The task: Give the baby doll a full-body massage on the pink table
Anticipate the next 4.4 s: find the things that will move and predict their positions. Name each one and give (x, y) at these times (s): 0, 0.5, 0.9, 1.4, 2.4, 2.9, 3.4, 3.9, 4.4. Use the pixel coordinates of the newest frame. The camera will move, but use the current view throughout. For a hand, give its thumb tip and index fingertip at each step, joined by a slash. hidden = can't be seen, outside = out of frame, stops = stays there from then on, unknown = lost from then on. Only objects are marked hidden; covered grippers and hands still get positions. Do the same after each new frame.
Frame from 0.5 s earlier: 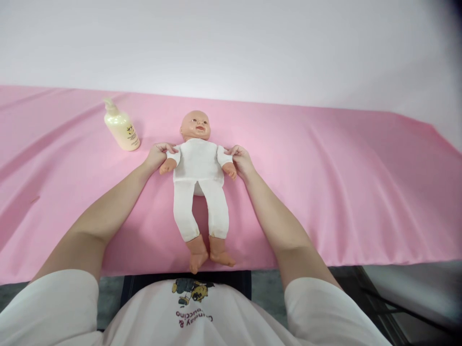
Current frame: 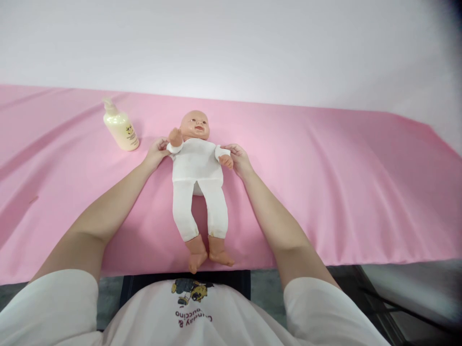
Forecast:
left hand: (175, 153)/(171, 143) (176, 149)/(169, 135) (175, 149)/(171, 139) (174, 148)/(171, 137) (175, 153)/(173, 144) (175, 145)/(170, 131) (176, 152)/(172, 132) (177, 153)/(172, 152) (178, 154)/(173, 147)
right hand: (224, 153)/(227, 149) (225, 149)/(227, 143) (223, 148)/(222, 147) (221, 154)/(222, 142) (224, 151)/(225, 148) (224, 149)/(226, 139) (221, 153)/(227, 137) (223, 157)/(228, 157) (223, 153)/(229, 154)

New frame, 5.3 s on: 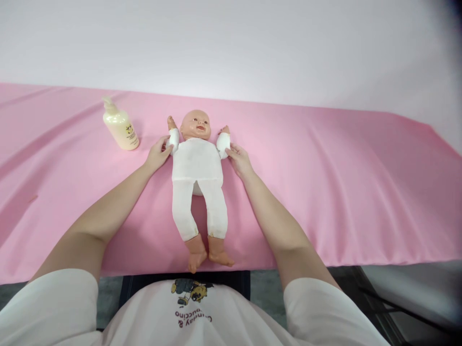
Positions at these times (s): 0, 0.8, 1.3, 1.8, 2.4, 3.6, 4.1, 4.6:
left hand: (173, 146)/(171, 137) (175, 155)/(167, 149) (173, 148)/(163, 142) unknown
right hand: (225, 149)/(225, 144) (224, 158)/(230, 157) (222, 153)/(226, 150) (224, 149)/(225, 145) (222, 152)/(223, 145) (221, 150)/(222, 149) (222, 150)/(224, 156) (222, 154)/(223, 148)

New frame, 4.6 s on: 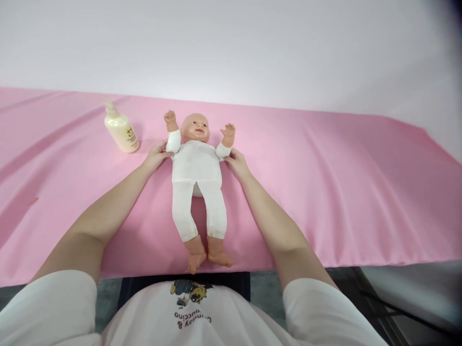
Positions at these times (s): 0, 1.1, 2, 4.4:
left hand: (175, 155)/(175, 141) (172, 151)/(169, 140) (136, 135)/(141, 141) (168, 146)/(158, 135)

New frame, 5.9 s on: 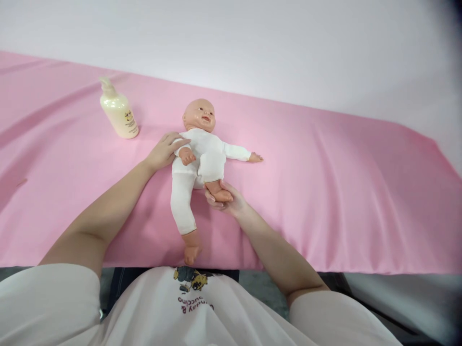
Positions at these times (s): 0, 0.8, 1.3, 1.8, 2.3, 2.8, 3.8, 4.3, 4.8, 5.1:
left hand: (183, 151)/(189, 142) (168, 134)/(162, 123) (167, 132)/(161, 120) (177, 143)/(179, 129) (181, 148)/(189, 141) (168, 136)/(165, 129) (163, 133)/(164, 123) (183, 150)/(189, 139) (177, 144)/(181, 134) (165, 133)/(166, 126)
right hand: (219, 180)/(205, 191) (219, 240)/(201, 232) (245, 245)/(217, 240) (266, 200)/(236, 212) (225, 183)/(215, 194) unknown

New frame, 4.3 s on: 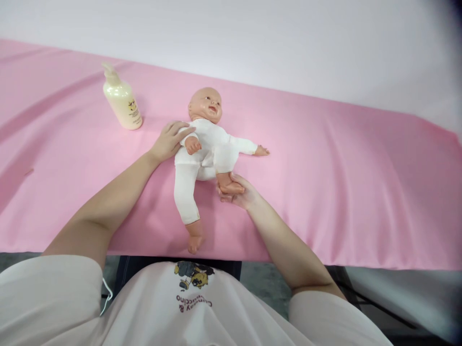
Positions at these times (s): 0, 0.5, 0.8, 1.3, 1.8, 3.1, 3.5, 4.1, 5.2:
left hand: (187, 141)/(193, 130) (181, 134)/(185, 125) (169, 123)/(170, 117) (167, 121)/(168, 114) (173, 125)/(175, 120) (172, 124)/(173, 117) (169, 121)/(171, 115) (177, 129)/(179, 121) (171, 123)/(171, 114)
right hand: (227, 171)/(220, 185) (240, 208)/(220, 214) (240, 216)/(221, 223) (247, 236)/(225, 234) unknown

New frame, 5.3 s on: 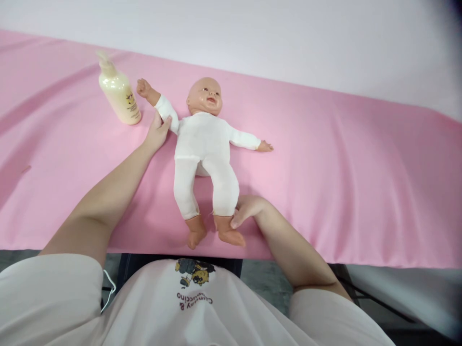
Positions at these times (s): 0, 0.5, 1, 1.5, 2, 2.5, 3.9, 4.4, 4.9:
left hand: (170, 117)/(170, 108) (169, 116)/(169, 108) (187, 134)/(194, 124) (186, 133)/(192, 121) (168, 118)/(167, 113) (170, 119)/(171, 110) (182, 131)/(185, 116) (166, 116)/(165, 108) (174, 121)/(164, 110)
right hand: (234, 230)/(216, 224) (241, 234)/(220, 230) (251, 192)/(228, 204) (239, 183)/(222, 196) (236, 224)/(220, 222) (238, 218)/(220, 216) (243, 184)/(227, 200) (234, 222)/(219, 213) (264, 239)/(231, 230)

